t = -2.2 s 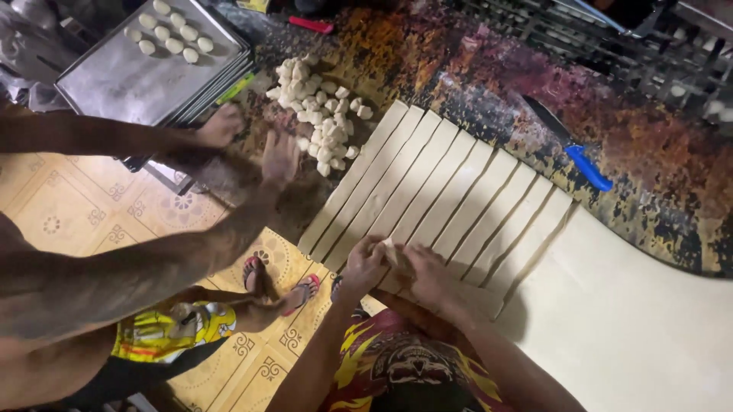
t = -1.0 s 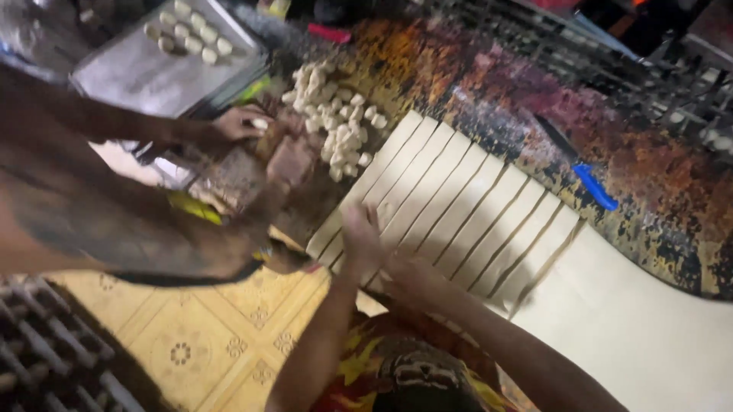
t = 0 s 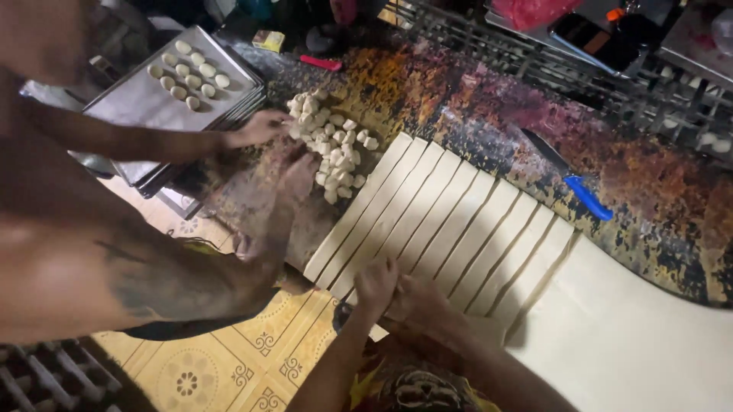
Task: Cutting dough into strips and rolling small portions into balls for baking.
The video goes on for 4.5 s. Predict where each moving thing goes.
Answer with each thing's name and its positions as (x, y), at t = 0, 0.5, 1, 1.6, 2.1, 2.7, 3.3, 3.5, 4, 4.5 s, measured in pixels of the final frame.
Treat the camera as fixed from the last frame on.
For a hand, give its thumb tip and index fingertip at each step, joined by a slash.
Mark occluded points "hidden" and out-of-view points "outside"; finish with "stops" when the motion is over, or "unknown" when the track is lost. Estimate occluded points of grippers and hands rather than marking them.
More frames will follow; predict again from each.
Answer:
short dough strip: (389, 295) (385, 279) (381, 280) (385, 283) (382, 291) (374, 271) (383, 269) (383, 277) (393, 249) (390, 286)
left hand: (389, 258)/(386, 274) (392, 268)/(386, 264) (373, 230)/(365, 229) (384, 253)/(379, 275) (384, 259)/(380, 249) (364, 217)/(354, 220) (383, 261)/(376, 267) (386, 261)/(378, 281) (372, 227)/(348, 202) (393, 257)/(386, 273)
right hand: (399, 298)/(397, 293) (395, 277)/(385, 262) (394, 279)/(394, 281) (385, 279)/(387, 276) (382, 257)/(385, 266) (373, 281)/(378, 278) (384, 288)/(383, 256) (376, 284)/(374, 282) (382, 263)/(380, 249) (392, 290)/(399, 287)

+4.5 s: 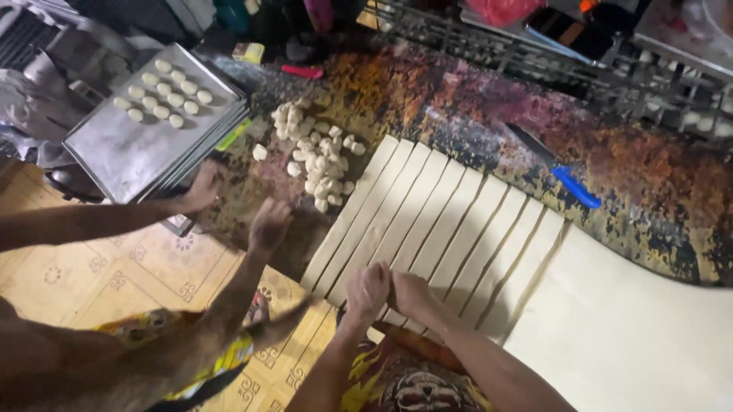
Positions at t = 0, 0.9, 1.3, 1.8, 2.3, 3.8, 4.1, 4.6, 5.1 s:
short dough strip: (384, 292) (391, 285) (401, 240) (387, 288) (353, 294) (384, 295) (364, 305) (390, 298) (366, 316)
left hand: (384, 263)/(379, 279) (392, 267)/(386, 278) (361, 243)/(348, 223) (385, 266)/(386, 276) (349, 232)/(338, 232) (384, 268)/(381, 287) (368, 249)/(363, 259) (385, 280)/(381, 275) (349, 223)/(332, 217)
right hand: (386, 296)/(393, 292) (389, 295)/(390, 285) (392, 264)/(389, 252) (379, 295)/(390, 294) (362, 302)/(371, 305) (392, 300)/(388, 289) (373, 306)/(373, 301) (381, 307)/(387, 279) (356, 296)/(358, 275)

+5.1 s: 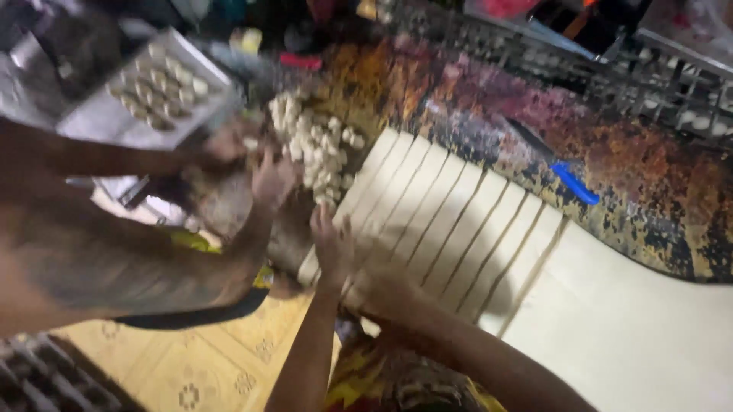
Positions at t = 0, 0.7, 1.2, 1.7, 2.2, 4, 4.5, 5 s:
short dough strip: (364, 307) (383, 292) hidden hidden hidden hidden hidden hidden
long dough strip: (353, 195) (353, 195) (353, 195) (353, 195) (362, 160) (307, 312) (432, 294) (437, 289)
long dough strip: (368, 203) (368, 203) (368, 203) (368, 203) (367, 167) (353, 223) stops
left hand: (348, 213)/(332, 206) (379, 266)/(375, 273) (372, 267)/(377, 250) (387, 165)/(386, 168) (382, 152)/(377, 142) (261, 343)/(253, 332) (352, 339)/(350, 324) (369, 307)/(367, 322)
right hand: (355, 287)/(357, 266) (383, 295)/(396, 298) (420, 282)/(428, 288) (420, 274)/(421, 270) (372, 250)/(377, 246) (325, 315)/(321, 306) (442, 321)/(445, 298) (370, 349)/(375, 333)

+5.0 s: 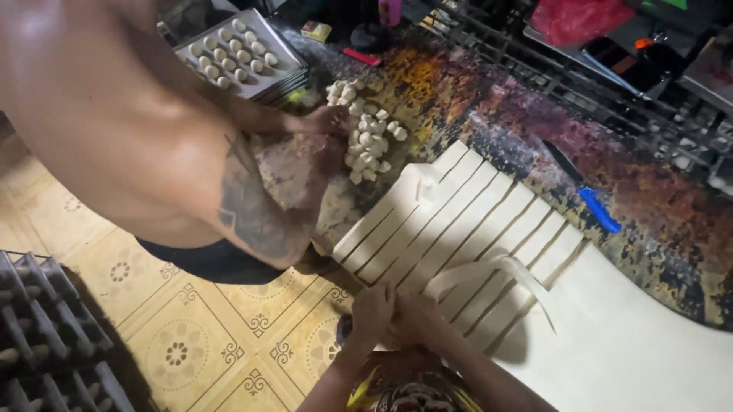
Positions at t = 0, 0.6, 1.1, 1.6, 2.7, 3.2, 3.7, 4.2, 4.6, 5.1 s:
long dough strip: (458, 275) (460, 273) (462, 270) (461, 266) (478, 274) (477, 271) (488, 269) (487, 274) (504, 287) (491, 282)
left hand: (390, 281)/(385, 297) (388, 296)/(392, 292) (383, 245)/(374, 247) (395, 277)/(389, 292) (388, 234)/(377, 241) (409, 268)/(402, 282) (411, 257)/(399, 251) (402, 254)/(396, 270) (419, 291)/(408, 262) (392, 238)/(384, 246)
right hand: (387, 316)/(393, 305) (395, 307)/(397, 297) (398, 304)/(404, 302) (393, 308)/(399, 293) (399, 289)/(410, 289) (413, 295)/(415, 282) (412, 267)/(416, 261) (411, 290)/(419, 292) (420, 269)/(412, 277) (401, 295)/(409, 297)

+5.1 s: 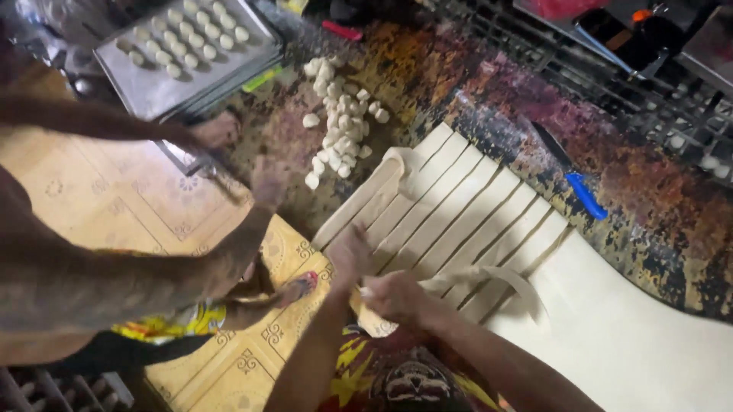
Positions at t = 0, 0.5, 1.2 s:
long dough strip: (470, 276) (482, 278) (484, 285)
left hand: (366, 233)/(359, 241) (388, 257)/(384, 271) (393, 265)/(383, 277)
right hand: (373, 294)/(381, 295) (392, 285)/(393, 278) (382, 296)/(383, 266)

